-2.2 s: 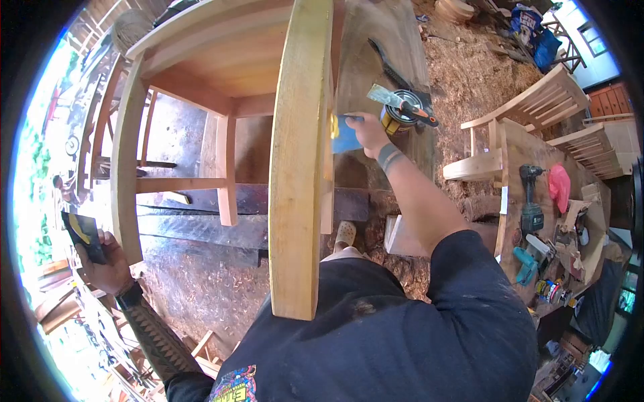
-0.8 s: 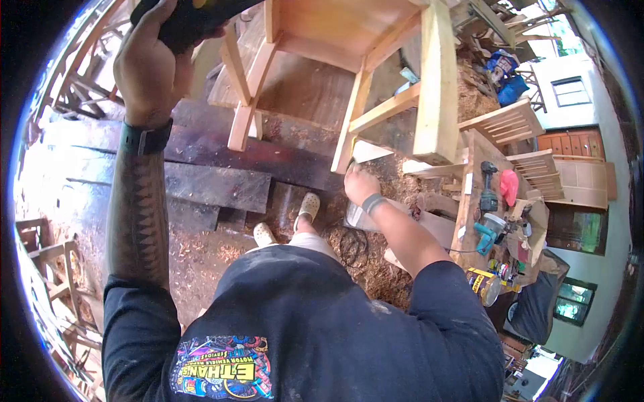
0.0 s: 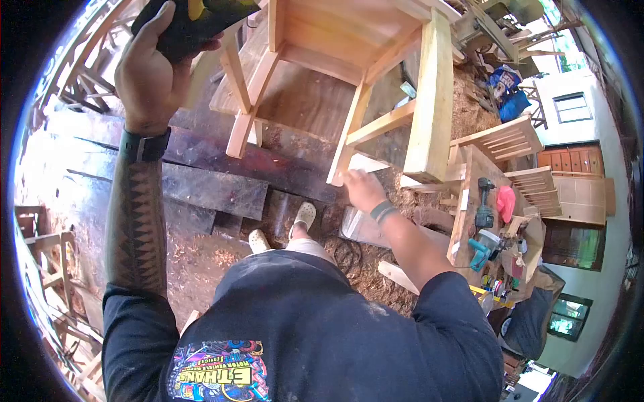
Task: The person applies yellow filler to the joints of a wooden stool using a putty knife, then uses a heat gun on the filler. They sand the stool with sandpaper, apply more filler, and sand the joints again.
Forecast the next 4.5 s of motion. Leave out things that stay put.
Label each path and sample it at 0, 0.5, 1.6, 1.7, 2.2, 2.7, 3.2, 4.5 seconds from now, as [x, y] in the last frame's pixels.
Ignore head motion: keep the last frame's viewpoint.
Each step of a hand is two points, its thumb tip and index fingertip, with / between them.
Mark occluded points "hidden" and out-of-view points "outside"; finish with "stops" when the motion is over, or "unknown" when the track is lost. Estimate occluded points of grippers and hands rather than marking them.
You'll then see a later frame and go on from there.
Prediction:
black scraper with yellow filler: [196, 20] [188, 31] [193, 31] [190, 39] [202, 18] [208, 35] [211, 38] [189, 15]
blue putty knife: [359, 165] [367, 158] [356, 179] [354, 184] [350, 170] [350, 165] [341, 196] [369, 155]
left hand: [161, 15]/[190, 6] [159, 20]/[183, 9] [164, 14]/[190, 2] [174, 2]/outside [169, 13]/[191, 5] [169, 11]/[197, 6] [212, 40]/[180, 5] [157, 14]/[185, 1]
right hand: [350, 183]/[345, 174] [347, 165]/[348, 148] [340, 189]/[336, 176] [338, 197]/[334, 182] [355, 172]/[349, 165] [349, 159]/[352, 154] [340, 192]/[342, 181] [383, 153]/[378, 149]

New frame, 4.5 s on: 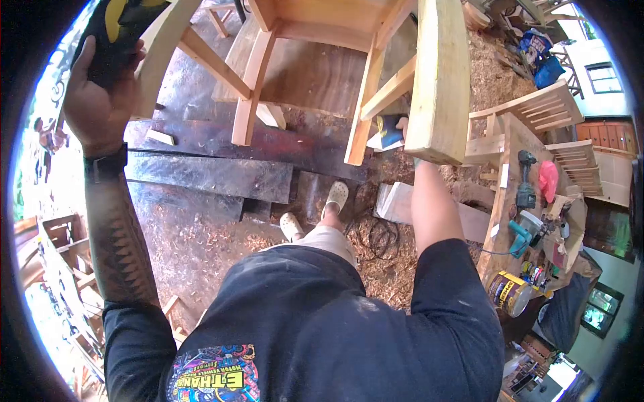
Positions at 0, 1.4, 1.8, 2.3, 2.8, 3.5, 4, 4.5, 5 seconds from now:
black scraper with yellow filler: [121, 35] [74, 81] [103, 202] [115, 196] [122, 200] [133, 196] [135, 202] [129, 208] [128, 208]
blue putty knife: [389, 129] [250, 123] [246, 104] [244, 122] [231, 107] [238, 106] [234, 115] [234, 112] [233, 137]
left hand: [88, 52]/[113, 26] [48, 112]/[70, 70] [92, 206]/[103, 195] [105, 196]/[114, 190] [111, 201]/[122, 193] [123, 196]/[131, 194] [124, 201]/[133, 199] [120, 207]/[127, 206] [118, 207]/[125, 204]
right hand: [406, 124]/[400, 120] [254, 122]/[248, 116] [249, 109]/[251, 101] [239, 145]/[247, 126] [233, 118]/[238, 113] [243, 120]/[239, 103] [237, 120]/[237, 113] [237, 116]/[238, 109] [238, 143]/[235, 134]

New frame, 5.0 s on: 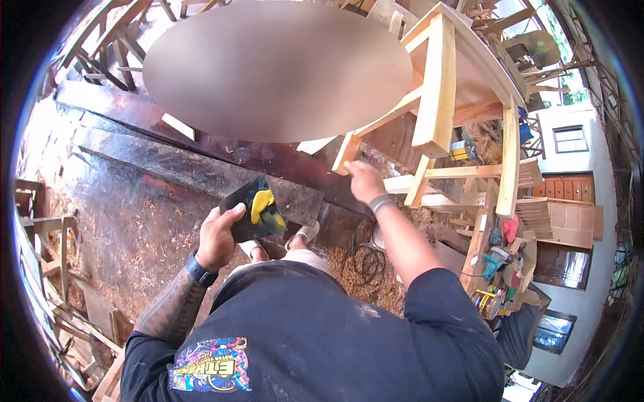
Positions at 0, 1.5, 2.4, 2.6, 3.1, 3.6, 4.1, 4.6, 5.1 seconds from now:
black scraper with yellow filler: [255, 209] [277, 202] [296, 188] [290, 191] [282, 194] [307, 152] [318, 156] [295, 157] [312, 152]
blue putty knife: [347, 166] [366, 145] [359, 139] [359, 139] [355, 140] [346, 143] [370, 148] [343, 185] [354, 161]
left hand: [236, 204]/[243, 202] [261, 199]/[269, 197] [282, 185]/[291, 181] [276, 188]/[287, 184] [266, 193]/[278, 191] [294, 153]/[307, 144] [306, 145]/[316, 146] [284, 138]/[285, 144] [300, 149]/[316, 134]
right hand: [354, 173]/[347, 163] [377, 147]/[370, 139] [360, 142]/[358, 137] [360, 142]/[360, 138] [353, 145]/[355, 139] [358, 157]/[349, 132] [386, 164]/[375, 149] [363, 201]/[339, 191] [360, 178]/[355, 149]

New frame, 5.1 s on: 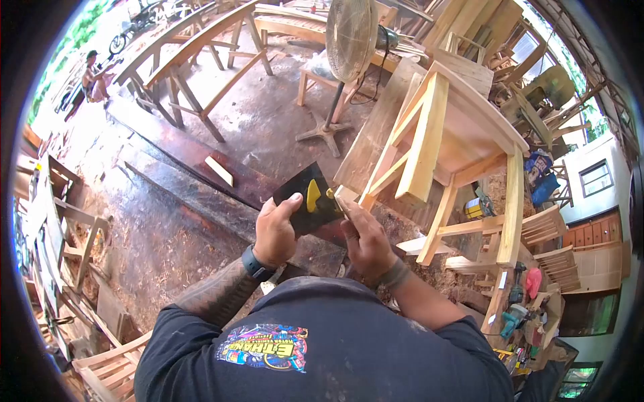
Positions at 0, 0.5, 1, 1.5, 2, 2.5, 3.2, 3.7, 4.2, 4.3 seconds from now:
black scraper with yellow filler: [307, 199] [322, 204] [322, 178] [316, 208] [305, 220] [294, 219] [303, 218] stops
blue putty knife: [342, 209] [346, 212] [410, 215] [401, 177] [394, 150] [396, 147] [396, 171] [400, 156] [383, 178] [385, 171]
left hand: [297, 196]/[312, 186] [318, 201]/[329, 200] [315, 174]/[321, 172] [307, 208]/[309, 202] [298, 219]/[304, 217] [286, 218]/[290, 215] [295, 216]/[301, 213] stops
right hand: [346, 224]/[343, 200] [371, 228]/[356, 212] [414, 218]/[408, 209] [407, 145]/[402, 145] [395, 154]/[391, 146] [401, 151]/[395, 146] [397, 167]/[398, 164] [401, 158]/[397, 154] [393, 182]/[385, 178] [392, 181]/[383, 178]

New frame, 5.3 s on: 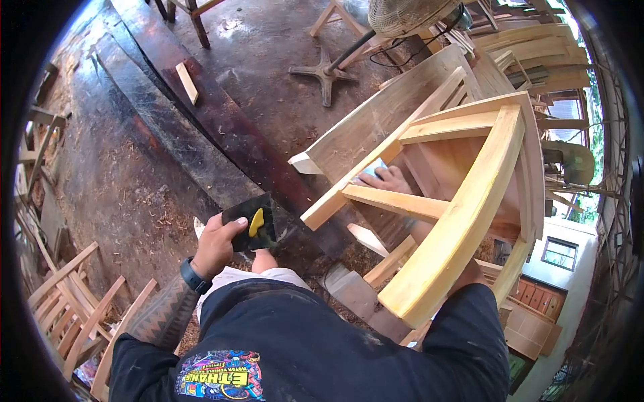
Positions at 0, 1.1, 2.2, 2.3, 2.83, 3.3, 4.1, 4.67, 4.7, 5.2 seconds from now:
black scraper with yellow filler: [251, 223] [273, 232] [249, 236] [248, 237] [253, 241] [286, 279] outside outside outside outside
blue putty knife: [370, 174] [383, 172] hidden hidden hidden [382, 268] outside outside outside outside
left hand: [242, 221]/[251, 214] [264, 241]/[266, 230] [233, 239]/[240, 225] [232, 240]/[239, 225] [241, 248]/[246, 233] [281, 267]/[291, 270] outside outside outside outside
right hand: [370, 194]/[360, 181] [379, 192]/[366, 185] [413, 161]/[406, 152] [406, 163]/[399, 155] [390, 166]/[387, 161] [385, 272]/[389, 256] outside outside outside outside

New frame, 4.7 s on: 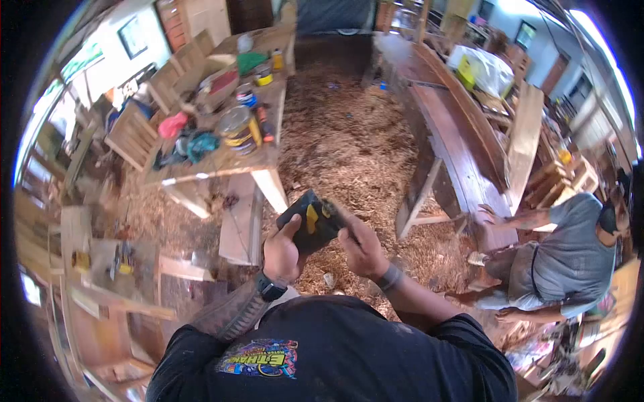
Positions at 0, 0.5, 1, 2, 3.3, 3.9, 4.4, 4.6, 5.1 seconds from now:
black scraper with yellow filler: [309, 221] [336, 159] [335, 92] [330, 34] [353, 6] [371, 9] [378, 25] [379, 26] [379, 18]
blue putty knife: [337, 215] [375, 203] [349, 85] [331, 31] [357, 6] [376, 9] [384, 26] [385, 27] [384, 19]
white electrical plug: hidden hidden hidden hidden [423, 23] outside outside outside hidden
left hand: [295, 215]/[309, 206] [326, 148]/[339, 150] [327, 85]/[332, 93] [324, 31]/[327, 33] [351, 4]/[353, 6] [369, 9]/[371, 8] [378, 22]/[379, 23] [381, 23]/[380, 25] [384, 15]/[383, 19]
right hand: [341, 229]/[337, 203] [377, 203]/[378, 208] [357, 82]/[348, 87] [351, 49]/[351, 52] [418, 17]/[421, 20] outside outside [402, 6]/[406, 8] [345, 39]/[343, 40]

